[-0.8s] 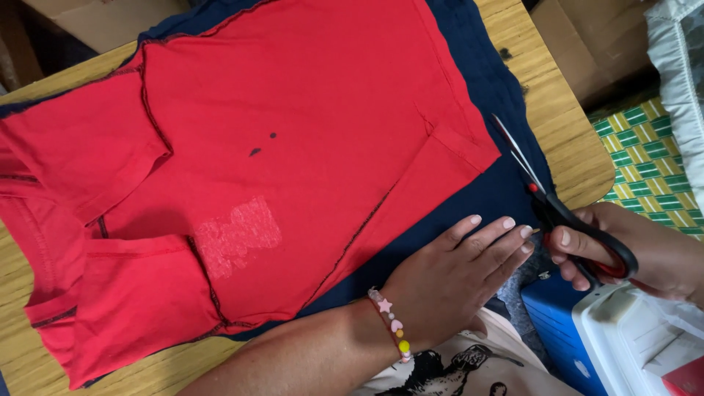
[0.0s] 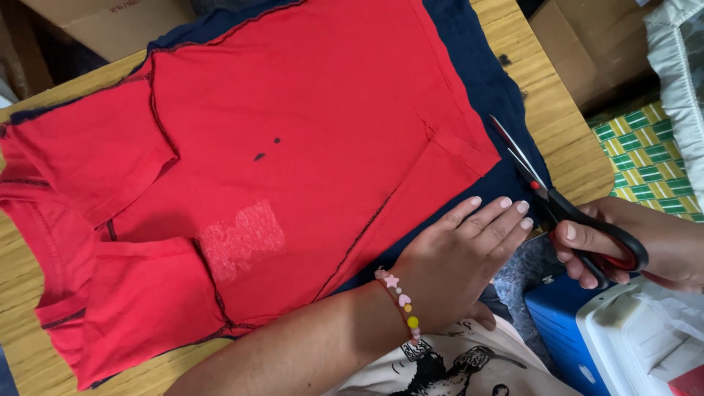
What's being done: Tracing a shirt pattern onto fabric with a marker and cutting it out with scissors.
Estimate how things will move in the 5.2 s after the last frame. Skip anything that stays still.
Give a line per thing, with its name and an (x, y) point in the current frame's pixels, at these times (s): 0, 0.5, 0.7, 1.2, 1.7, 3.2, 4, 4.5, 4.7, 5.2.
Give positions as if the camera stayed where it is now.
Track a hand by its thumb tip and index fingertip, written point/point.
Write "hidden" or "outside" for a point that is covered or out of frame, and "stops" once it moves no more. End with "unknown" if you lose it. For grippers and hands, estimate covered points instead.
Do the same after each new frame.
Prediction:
black and red scissors: (556, 205) (552, 200) (549, 199) (546, 193) (542, 184) (537, 173) (532, 164) (531, 160) (529, 155) (530, 154)
right hand: (549, 225)/(564, 264) (545, 225)/(570, 258) (545, 223)/(561, 258) (541, 217)/(563, 253) (537, 207)/(561, 245) (532, 194)/(551, 234) (530, 183)/(548, 227) (526, 180)/(552, 226) (525, 176)/(542, 220) (523, 175)/(550, 217)

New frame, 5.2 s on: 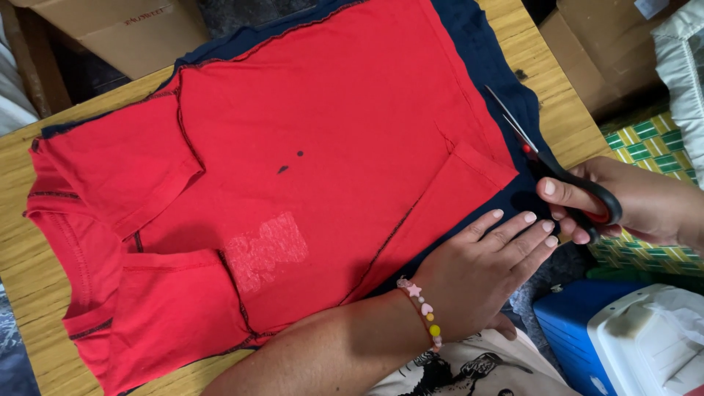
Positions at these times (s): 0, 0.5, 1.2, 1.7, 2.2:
black and red scissors: (544, 166) (540, 161) (538, 153) (535, 148) (533, 141)
right hand: (539, 187)/(565, 228) (534, 181)/(562, 221) (531, 171)/(556, 212) (531, 163)/(547, 207) (530, 158)/(543, 200)

